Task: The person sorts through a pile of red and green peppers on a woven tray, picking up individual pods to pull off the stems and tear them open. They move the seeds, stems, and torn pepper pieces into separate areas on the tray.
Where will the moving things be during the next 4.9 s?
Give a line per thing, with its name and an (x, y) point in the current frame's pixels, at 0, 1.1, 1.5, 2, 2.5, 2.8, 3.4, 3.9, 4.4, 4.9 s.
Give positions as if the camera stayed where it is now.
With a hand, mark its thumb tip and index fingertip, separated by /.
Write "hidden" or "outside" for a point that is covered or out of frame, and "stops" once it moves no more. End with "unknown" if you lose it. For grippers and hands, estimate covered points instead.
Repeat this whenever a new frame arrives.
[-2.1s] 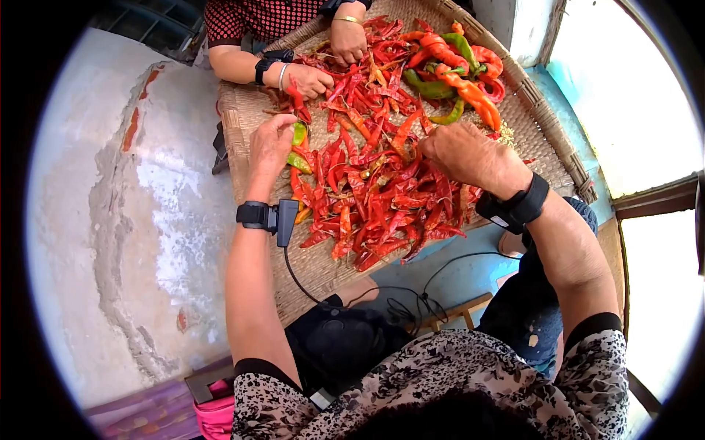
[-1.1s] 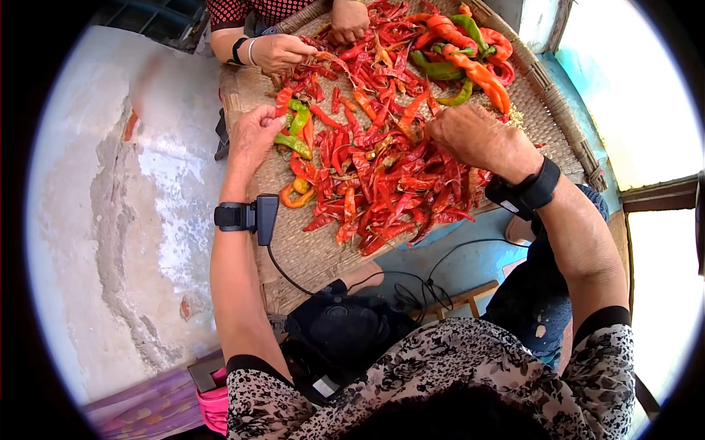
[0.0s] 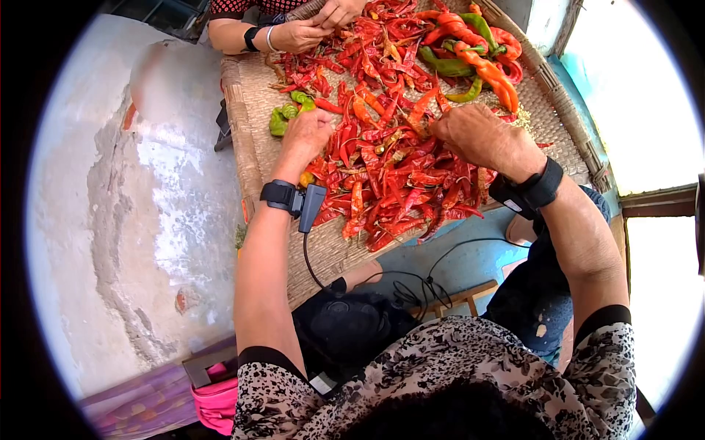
left hand: (329, 119)/(323, 113) (338, 116)/(331, 116) (314, 158)/(321, 143) (293, 164)/(292, 155) (299, 140)/(299, 119) (294, 171)/(296, 164) (314, 148)/(320, 129) (285, 131)/(285, 121) (331, 179)/(323, 177) (287, 141)/(286, 143)
right hand: (452, 131)/(450, 131) (441, 136)/(444, 131) (447, 137)/(447, 134) (438, 134)/(441, 131) (440, 135)/(439, 131) (443, 136)/(442, 131) (437, 136)/(439, 131) stops

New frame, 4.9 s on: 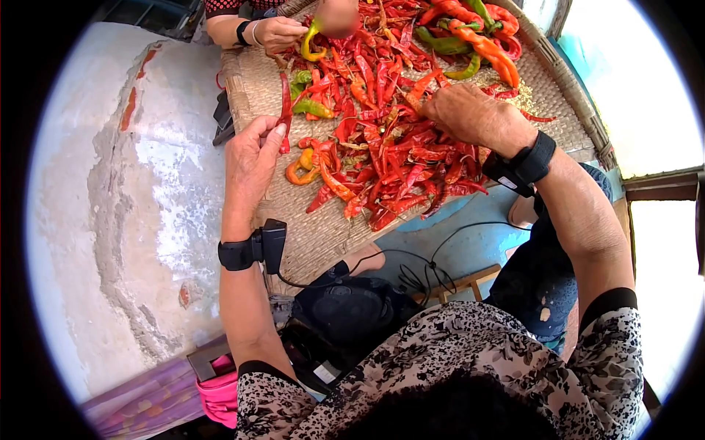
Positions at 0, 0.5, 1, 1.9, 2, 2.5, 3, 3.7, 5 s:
left hand: (283, 123)/(283, 126) (338, 116)/(327, 101) (305, 131)/(306, 112) (327, 102)/(324, 98) (296, 75)/(293, 69) (343, 127)/(343, 114) (326, 124)/(316, 124) (355, 137)/(349, 133) (366, 133)/(362, 133)
right hand: (434, 112)/(441, 109) (437, 111)/(437, 110) (444, 116)/(440, 110) (440, 105)/(448, 102) (440, 106)/(446, 101) (438, 105)/(444, 100) (443, 103)/(449, 96) (444, 110)/(448, 99) (418, 128)/(409, 120)

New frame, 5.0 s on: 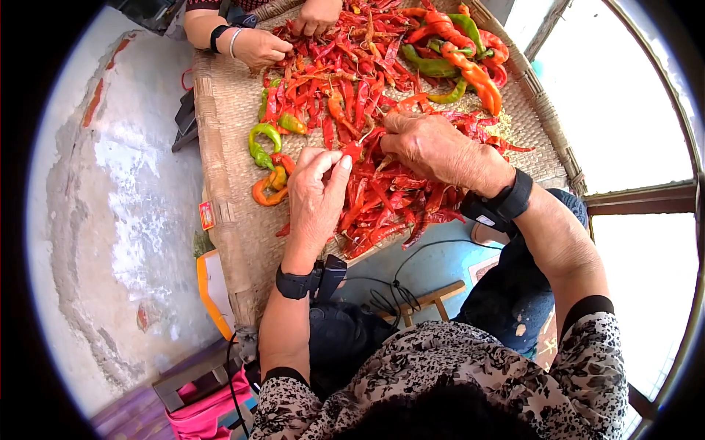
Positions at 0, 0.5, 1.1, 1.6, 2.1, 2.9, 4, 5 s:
flat red pepper: hidden hidden hidden (388, 121) (376, 159) (336, 112) stops
left hand: (348, 155)/(341, 154) (322, 125)/(292, 105) (305, 123)/(279, 99) (367, 158)/(358, 131) (385, 168)/(375, 151) (377, 177)/(376, 155) (342, 147)/(341, 131) (383, 195)/(376, 192)
right hand: (399, 153)/(391, 143) (389, 129)/(420, 129) (404, 128)/(397, 117) (418, 124)/(416, 117) (396, 164)/(391, 156) (418, 164)/(409, 151) (406, 106)/(407, 97) (397, 154)/(399, 149)

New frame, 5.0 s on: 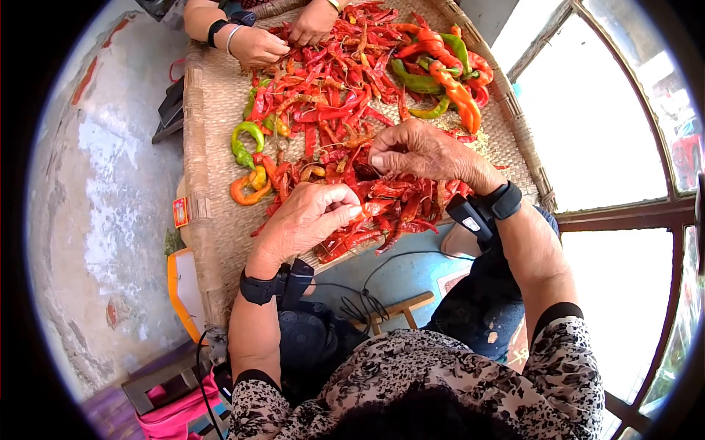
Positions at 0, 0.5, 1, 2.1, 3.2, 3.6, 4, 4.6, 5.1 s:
glossy red pepper: hidden hidden hidden (369, 197) (346, 170) (343, 174) (348, 175) (314, 169) hidden
wrinkled red pepper: hidden hidden hidden hidden hidden hidden (368, 141) (359, 174) hidden
left hand: (358, 201)/(350, 198) (328, 160)/(320, 120) (349, 181)/(344, 169) (355, 197)/(347, 206) (350, 175)/(341, 160) (349, 177)/(344, 163) (353, 180)/(345, 147) (329, 157)/(332, 163) (349, 179)/(341, 166)
right hand: (374, 163)/(376, 159) (371, 154)/(370, 146) (384, 136)/(377, 123) (385, 161)/(379, 148) (407, 136)/(407, 124) (421, 124)/(414, 114) (392, 142)/(395, 126) (362, 164)/(358, 150) (388, 180)/(394, 176)

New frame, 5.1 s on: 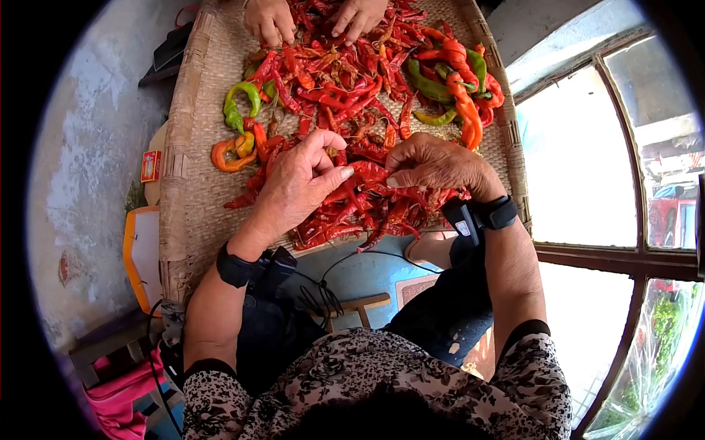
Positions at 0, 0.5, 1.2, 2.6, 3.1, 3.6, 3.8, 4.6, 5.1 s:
pale dried pepper piece: hidden hidden hidden (351, 171) (362, 133) hidden hidden hidden hidden
long red pepper: hidden hidden hidden hidden hidden (352, 151) (358, 131) hidden hidden
left hand: (347, 165)/(341, 150) (353, 176)/(356, 165) (330, 158)/(330, 145) (339, 144)/(339, 132) (353, 207)/(367, 188) (306, 136)/(300, 124) (288, 148)/(285, 140) (317, 155)/(327, 132) (298, 126)/(316, 108)
right hand: (386, 175)/(390, 173) (359, 185)/(345, 161) (370, 152)/(360, 126) (359, 184)/(356, 173) (385, 126)/(381, 107) (364, 189)/(383, 188) (370, 169)/(369, 163) (376, 128)/(380, 132) (416, 88)/(415, 67)

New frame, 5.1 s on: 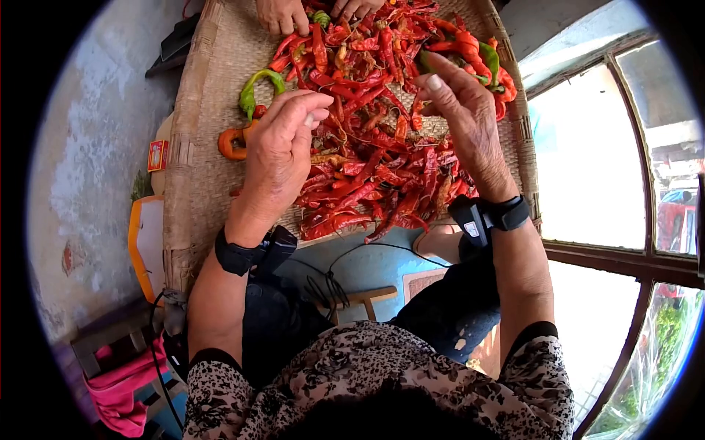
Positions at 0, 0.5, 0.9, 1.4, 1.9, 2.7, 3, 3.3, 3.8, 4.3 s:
tapered orange-red pepper: hidden hidden (371, 134) (412, 62) stops
dried yellow pepper: hidden hidden hidden hidden (385, 102) (379, 54) stops
broad red pepper piece: hidden hidden hidden hidden hidden hidden (365, 119) (400, 66) hidden hidden
smooth red pepper: hidden hidden hidden hidden hidden hidden hidden hidden (344, 109) (344, 127)
left hand: (309, 112)/(327, 93) (353, 138)/(369, 120) (335, 152)/(337, 132) (337, 141)/(335, 131) (343, 130)/(342, 108) (345, 138)/(346, 127) (336, 146)/(336, 123) (331, 164)/(331, 156) (334, 118)/(327, 112) (350, 130)/(346, 122)
right hand: (431, 76)/(429, 56) (329, 181)/(335, 176) (375, 137)/(402, 161) (367, 148)/(366, 125) (382, 122)/(380, 126) (362, 153)/(360, 133) (372, 133)/(378, 149) (396, 90)/(397, 108) (371, 132)/(380, 143) (351, 153)/(358, 147)

